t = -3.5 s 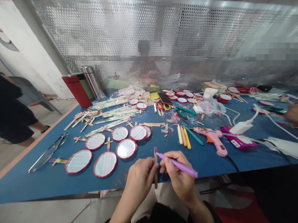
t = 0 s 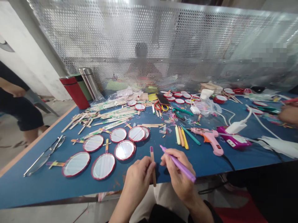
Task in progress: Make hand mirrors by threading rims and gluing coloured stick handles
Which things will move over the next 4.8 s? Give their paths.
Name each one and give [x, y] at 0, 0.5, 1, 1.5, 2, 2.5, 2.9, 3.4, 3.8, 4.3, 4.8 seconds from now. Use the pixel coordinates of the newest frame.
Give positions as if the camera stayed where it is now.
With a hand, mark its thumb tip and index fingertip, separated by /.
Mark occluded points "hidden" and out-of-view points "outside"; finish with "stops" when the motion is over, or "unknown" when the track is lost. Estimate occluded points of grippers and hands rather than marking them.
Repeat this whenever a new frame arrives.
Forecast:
wooden craft stick: [153, 166] [150, 160] [150, 160] [152, 161] stops
purple marker: [178, 164] [169, 130] stops
pale yellow marker: [178, 135] [178, 135] [178, 135] [178, 135] [178, 135] [178, 135] [178, 135] [178, 135] [175, 141] [197, 170] [172, 169]
golden yellow marker: [185, 139] [185, 139] [185, 139] [185, 139] [189, 138] [188, 148] [188, 142] [189, 141] stops
left hand: [152, 163]/[151, 173] [150, 160]/[152, 166] [152, 160]/[151, 169] [150, 160]/[150, 168] [151, 162]/[151, 170] stops
right hand: [167, 156]/[165, 152] [182, 133]/[180, 132] [183, 137]/[184, 137] [188, 138]/[188, 140] [190, 140]/[191, 142] [182, 144]/[177, 140] [188, 143]/[182, 140] [177, 136]/[175, 137] [172, 139]/[172, 141] [180, 156]/[181, 156] [163, 160]/[162, 160]

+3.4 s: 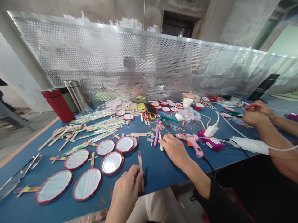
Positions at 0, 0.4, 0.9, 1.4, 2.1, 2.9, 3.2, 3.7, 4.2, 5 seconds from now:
pale yellow marker: [161, 142] [159, 148] [169, 171] [151, 174] [152, 171] stops
right hand: [164, 143]/[162, 145] [159, 147]/[159, 149] [164, 162]/[165, 162] [149, 168]/[148, 168] stops

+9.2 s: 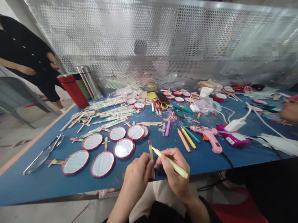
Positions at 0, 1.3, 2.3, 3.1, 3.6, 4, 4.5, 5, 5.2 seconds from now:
wooden craft stick: [152, 159] [152, 159] [149, 153] [153, 155] stops
pale yellow marker: [170, 162] [170, 163] [176, 137] stops
teal marker: [191, 134] [191, 134] [191, 134] [178, 149] [176, 169] [177, 166] [185, 158] [189, 161] [187, 161]
left hand: [150, 160]/[151, 170] [151, 161]/[151, 169] [150, 157]/[151, 162] [152, 160]/[152, 169] stops
right hand: [164, 156]/[162, 158] [163, 157]/[162, 158] [194, 133]/[190, 132] [180, 164]/[174, 135] [163, 159]/[165, 159] [166, 157]/[164, 155] [175, 152]/[173, 150] [181, 151]/[178, 156] [176, 152]/[175, 155]

